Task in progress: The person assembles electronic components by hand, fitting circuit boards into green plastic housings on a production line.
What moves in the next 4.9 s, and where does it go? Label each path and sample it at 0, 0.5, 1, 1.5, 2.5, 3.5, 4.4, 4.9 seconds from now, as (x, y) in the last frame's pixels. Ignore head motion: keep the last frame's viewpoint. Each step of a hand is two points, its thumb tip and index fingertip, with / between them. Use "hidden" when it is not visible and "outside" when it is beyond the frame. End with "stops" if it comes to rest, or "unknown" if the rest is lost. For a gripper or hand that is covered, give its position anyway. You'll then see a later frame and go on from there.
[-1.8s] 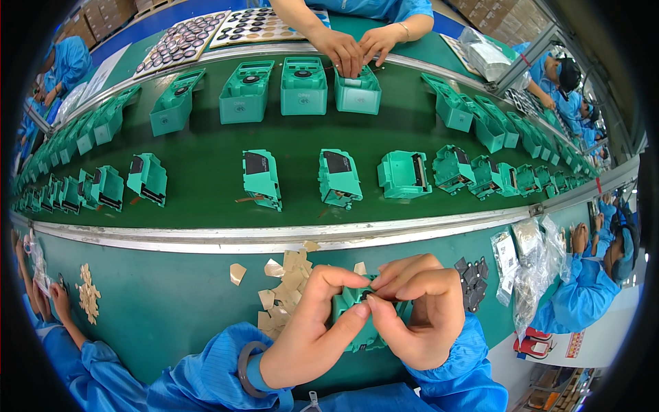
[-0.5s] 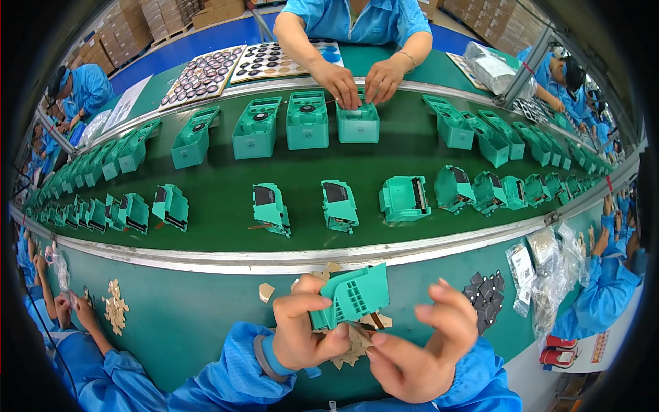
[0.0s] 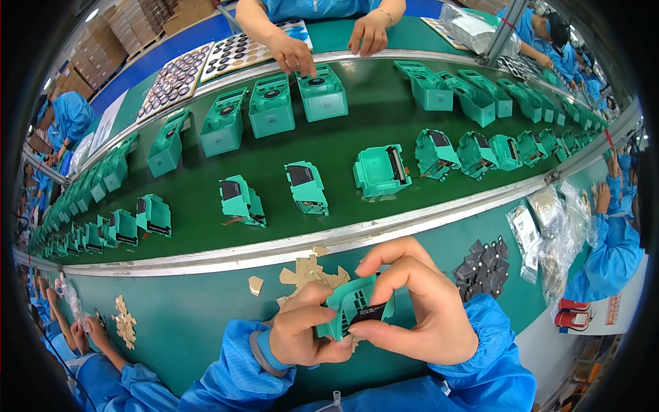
green plastic housing: (355, 307) (365, 312) (373, 311) (383, 311) (179, 224) (196, 204) stops
black flexible circuit sticker: (368, 313) (374, 314) (383, 316) (391, 317) (159, 220) hidden hidden hidden
black flexible circuit sticker: hidden hidden hidden hidden (487, 278) (478, 277) (428, 304) (432, 299)
left hand: (358, 339)/(333, 311) (360, 338)/(347, 322) (360, 338)/(357, 318) (378, 338)/(369, 341) (166, 237)/(159, 221) (425, 341)/(435, 320) (418, 317)/(422, 304) (420, 310)/(426, 301)
right hand: (357, 332)/(378, 306) (367, 329)/(388, 306) (379, 327)/(396, 304) (387, 326)/(406, 304) (586, 233)/(602, 216) (486, 289)/(484, 275) (438, 309)/(440, 294) (442, 307)/(444, 293)

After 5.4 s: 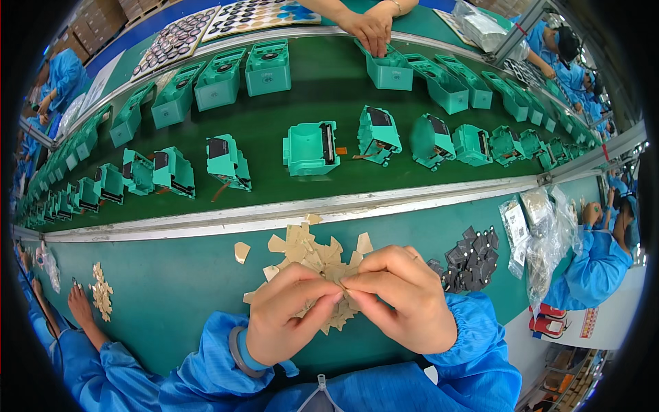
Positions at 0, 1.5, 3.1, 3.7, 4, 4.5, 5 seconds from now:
green plastic housing: (311, 148) (311, 148) (311, 148) (311, 148) (309, 163) (439, 267) (465, 279)
black flexible circuit sticker: (343, 289) (358, 268) (385, 302) (432, 231) (432, 253) (489, 259) (488, 255)
tan backing paper: hidden (370, 275) (389, 272) hidden hidden hidden hidden
left hand: (335, 298)/(339, 289) (366, 290)/(364, 264) (369, 300)/(365, 274) (286, 182)/(290, 159) (288, 201)/(291, 185) (427, 282)/(424, 228) (458, 282)/(456, 249)
right hand: (356, 296)/(353, 284) (379, 280)/(376, 267) (410, 272)/(405, 269) (440, 243)/(448, 220) (431, 256)/(447, 238) (468, 276)/(494, 250) (470, 267)/(501, 248)

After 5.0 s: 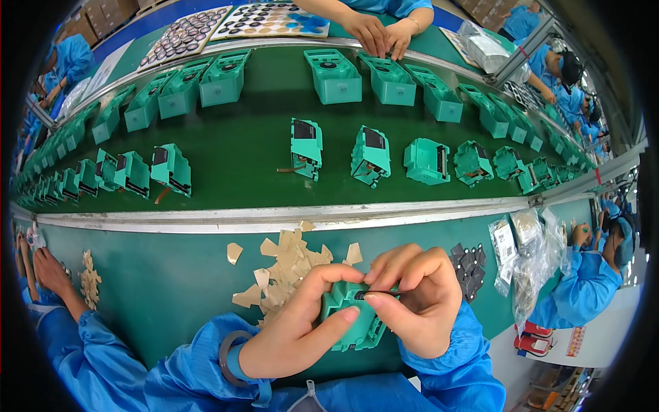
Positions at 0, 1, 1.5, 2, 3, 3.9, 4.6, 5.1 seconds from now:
green plastic housing: (355, 314) (372, 312) (376, 308) (379, 286) (406, 300) (411, 300) (421, 300) (423, 300)
black flexible circuit sticker: (371, 295) (380, 292) (387, 291) (392, 315) (429, 303) (439, 298) (446, 299) (454, 299)
left hand: (355, 315)/(360, 278) (372, 307)/(374, 277) (377, 302)/(379, 273) (372, 312)/(362, 275) (396, 333)/(387, 316) (388, 330)/(384, 301) (394, 330)/(401, 302) (392, 333)/(399, 321)
right hand: (366, 302)/(403, 287) (377, 297)/(412, 291) (383, 301)/(415, 293) (385, 320)/(394, 325) (407, 319)/(434, 299) (416, 314)/(442, 296) (426, 310)/(447, 298) (434, 308)/(452, 294)

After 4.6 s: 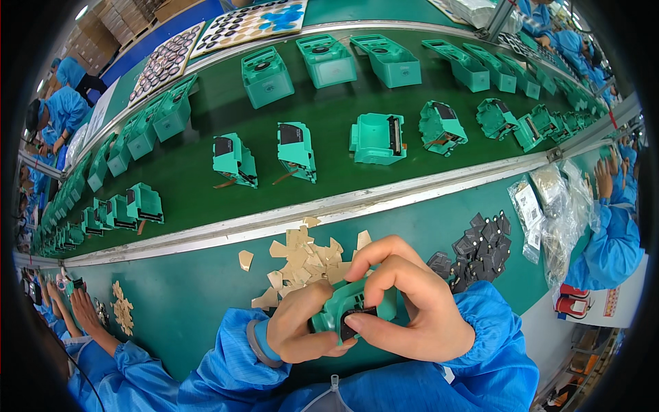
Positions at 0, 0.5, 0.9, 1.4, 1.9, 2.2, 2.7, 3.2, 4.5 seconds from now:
green plastic housing: (353, 310) (360, 309) (361, 299) (175, 181) (191, 178) stops
black flexible circuit sticker: (356, 319) (368, 319) (364, 311) (161, 183) (179, 177) stops
black flexible circuit sticker: (440, 264) (440, 264) (440, 264) (440, 264) (445, 262) (453, 262) (407, 307) (385, 287) (395, 283)
tan backing paper: hidden hidden hidden hidden hidden hidden (416, 311) (392, 284) (410, 278)
left hand: (343, 338)/(343, 309) (350, 339)/(343, 330) (365, 331)/(351, 320) (171, 197)/(163, 182) (198, 225)/(164, 202) (388, 328)/(401, 313) (396, 320)/(405, 302) (385, 297)/(388, 283) (402, 291)/(405, 280)
right hand: (356, 324)/(373, 313) (365, 322)/(381, 308) (376, 278)/(406, 199) (540, 179)/(537, 159) (453, 275)/(454, 260) (469, 278)/(470, 267) (410, 331)/(411, 297) (407, 294)/(412, 277) (421, 289)/(423, 273)

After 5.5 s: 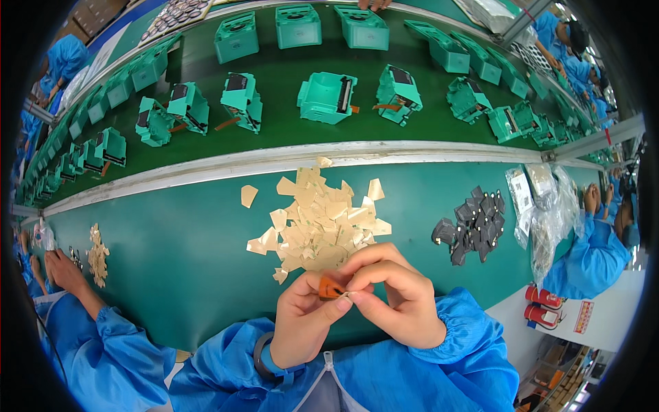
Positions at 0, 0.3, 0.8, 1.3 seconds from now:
black flexible circuit sticker: (332, 288) (350, 292) (342, 284) (358, 294)
tan backing paper: (348, 294) (353, 287) (339, 276) (386, 254)
right hand: (351, 298)/(351, 285) (365, 290)/(361, 283) (358, 294)/(357, 280) (391, 259)/(394, 249)

